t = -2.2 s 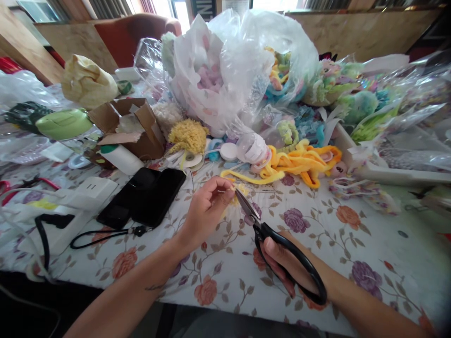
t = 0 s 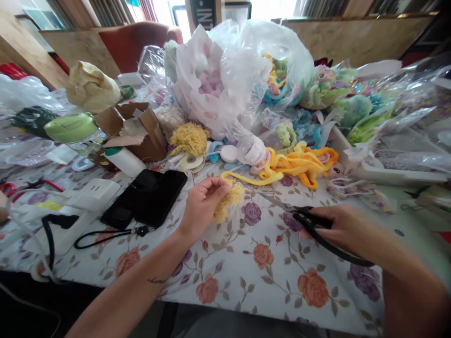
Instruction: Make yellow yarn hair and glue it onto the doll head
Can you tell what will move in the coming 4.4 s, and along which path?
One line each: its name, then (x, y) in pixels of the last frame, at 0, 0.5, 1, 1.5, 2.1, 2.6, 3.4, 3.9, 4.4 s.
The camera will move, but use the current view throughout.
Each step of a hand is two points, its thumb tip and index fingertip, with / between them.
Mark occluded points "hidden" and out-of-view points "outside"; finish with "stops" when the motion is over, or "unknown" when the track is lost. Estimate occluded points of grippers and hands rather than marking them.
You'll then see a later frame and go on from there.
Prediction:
black-handled scissors: (310, 223) (324, 211) stops
curly yellow yarn hair strip: (230, 199) (246, 217) (249, 222) (248, 219) (209, 216) (209, 216) (246, 221) (245, 206) (232, 208)
left hand: (231, 187)/(227, 190) (248, 205)/(247, 209) (252, 214)/(252, 217) (263, 216)/(267, 201) (271, 203)/(280, 201) (120, 104)/(121, 101) (236, 226)/(236, 214) (240, 212)/(246, 204) (219, 177)/(219, 178)
right hand: (305, 230)/(310, 229) (281, 211)/(276, 194) (259, 215)/(255, 212) (279, 205)/(274, 202) (289, 203)/(275, 197) (277, 207)/(268, 210) (255, 225)/(255, 201) (255, 206)/(250, 201) (255, 206)/(251, 199)

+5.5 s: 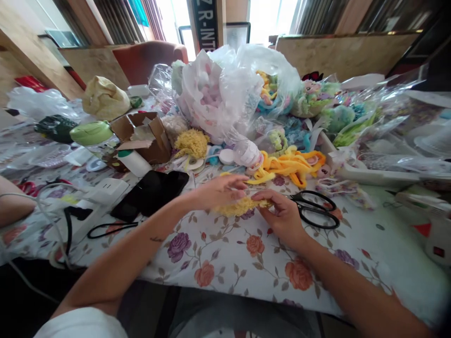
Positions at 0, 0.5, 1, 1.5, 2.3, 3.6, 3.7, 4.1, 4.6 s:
curly yellow yarn hair strip: (240, 207) (239, 194) (240, 205) (246, 204) (249, 206) (249, 206) (248, 206) (243, 204) (236, 203)
doll head: (246, 153) (246, 153) (246, 153) (250, 153) (233, 183) (254, 200) (247, 204) (216, 177) (203, 167)
left hand: (245, 191)/(251, 178) (234, 194)/(241, 185) (222, 175)/(221, 171) (261, 153)/(244, 140) (223, 176)/(231, 170) (215, 176)/(219, 176) (236, 196)/(238, 178) (214, 176)/(212, 163) (199, 164)/(200, 159)
right hand: (261, 207)/(254, 201) (262, 212)/(256, 212) (274, 213)/(270, 215) (269, 201)/(269, 208) (243, 215)/(261, 175) (253, 211)/(261, 184) (248, 215)/(252, 187) (253, 206)/(254, 188) (249, 208)/(247, 206)

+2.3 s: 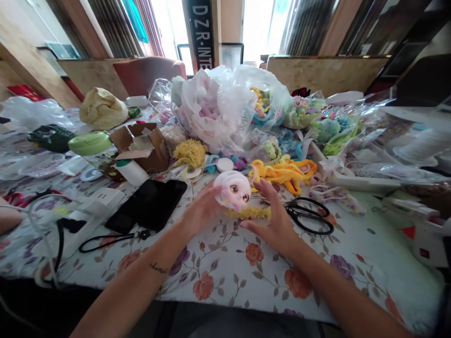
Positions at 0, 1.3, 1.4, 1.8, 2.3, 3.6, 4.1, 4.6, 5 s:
curly yellow yarn hair strip: (248, 213) (248, 213) (247, 213) (242, 211) (235, 210) (243, 206) (244, 200) stops
doll head: (233, 191) (253, 207) (246, 211) (216, 185) (202, 176) (242, 212) stops
left hand: (223, 184)/(230, 178) (215, 184)/(219, 184) (235, 204)/(236, 186) (214, 184)/(212, 172) (199, 173)/(200, 168) (249, 230)/(236, 187) (247, 227)/(238, 190) (249, 228)/(242, 201) (247, 225)/(239, 203)
right hand: (243, 222)/(259, 182) (252, 218)/(259, 192) (248, 222)/(250, 194) (252, 213)/(252, 195) (248, 215)/(246, 213) (260, 205)/(256, 204) stops

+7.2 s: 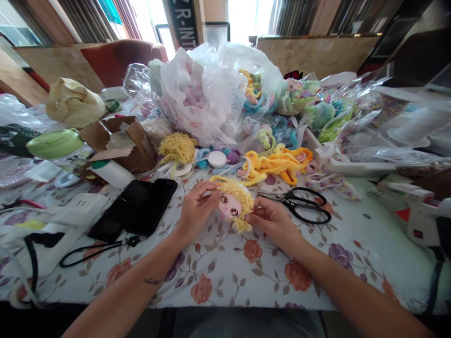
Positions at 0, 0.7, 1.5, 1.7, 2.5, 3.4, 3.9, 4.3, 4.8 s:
curly yellow yarn hair strip: (240, 193) (243, 188) (239, 188) (241, 188) (245, 189) (241, 186) (236, 179) stops
doll head: (233, 205) (242, 201) (239, 201) (241, 202) (244, 202) (241, 201) (235, 195) stops
left hand: (221, 192)/(221, 193) (225, 196)/(222, 196) (222, 198)/(222, 201) (224, 201)/(224, 203) (231, 208)/(223, 200) (226, 199)/(232, 185) (218, 191)/(229, 185) (222, 195)/(229, 185) (219, 190)/(231, 184)
right hand: (245, 215)/(251, 216) (258, 194)/(258, 205) (256, 201)/(257, 200) (257, 198)/(259, 199) (262, 197)/(264, 199) (260, 196)/(260, 199) (259, 199)/(258, 200) (258, 202)/(259, 201) (258, 205)/(258, 201)

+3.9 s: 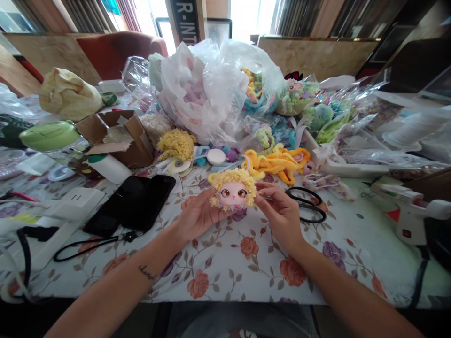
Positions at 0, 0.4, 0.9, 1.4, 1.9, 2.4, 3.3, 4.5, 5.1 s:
curly yellow yarn hair strip: (235, 177) (237, 178) (236, 176) (231, 174) (233, 175) (232, 175) (237, 187) (247, 215) (226, 207)
doll head: (234, 192) (237, 193) (235, 192) (231, 189) (234, 190) (233, 189) (230, 201) (202, 172) (202, 172)
left hand: (217, 188)/(228, 183) (221, 192)/(227, 182) (217, 186)/(230, 182) (213, 181)/(229, 179) (215, 189)/(225, 178) (220, 192)/(229, 180) (234, 204)/(221, 179) (241, 221)/(244, 192) (221, 196)/(216, 188)
right hand: (258, 197)/(256, 197) (256, 199)/(257, 198) (256, 202)/(256, 198) (253, 205)/(251, 190) (255, 199)/(253, 189) (262, 195)/(254, 190) (246, 202)/(249, 203) (249, 221)/(240, 208) (294, 204)/(293, 195)

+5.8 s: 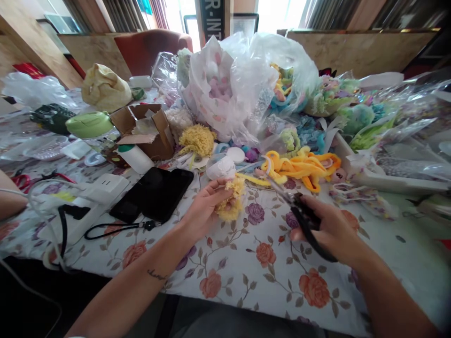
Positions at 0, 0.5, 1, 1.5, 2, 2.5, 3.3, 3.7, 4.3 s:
black-handled scissors: (302, 212) (281, 218) (278, 217) (277, 220) (277, 220) (277, 223) (277, 223) (278, 225) (280, 226)
curly yellow yarn hair strip: (233, 201) (236, 210) (235, 213) (233, 210) (232, 209) (232, 209) (234, 213) stops
left hand: (236, 190)/(231, 185) (237, 190)/(233, 190) (237, 192)/(237, 191) (236, 195)/(237, 194) (234, 196)/(237, 193) (234, 196)/(238, 196) (238, 197)/(238, 200) (240, 199)/(239, 201) (241, 201)/(240, 202)
right hand: (292, 226)/(300, 216) (286, 224)/(296, 226) (281, 224)/(285, 220) (281, 224)/(287, 227) (280, 224)/(284, 224) (281, 229)/(289, 233) (283, 231)/(291, 233) (285, 232)/(293, 233) (287, 233)/(294, 237)

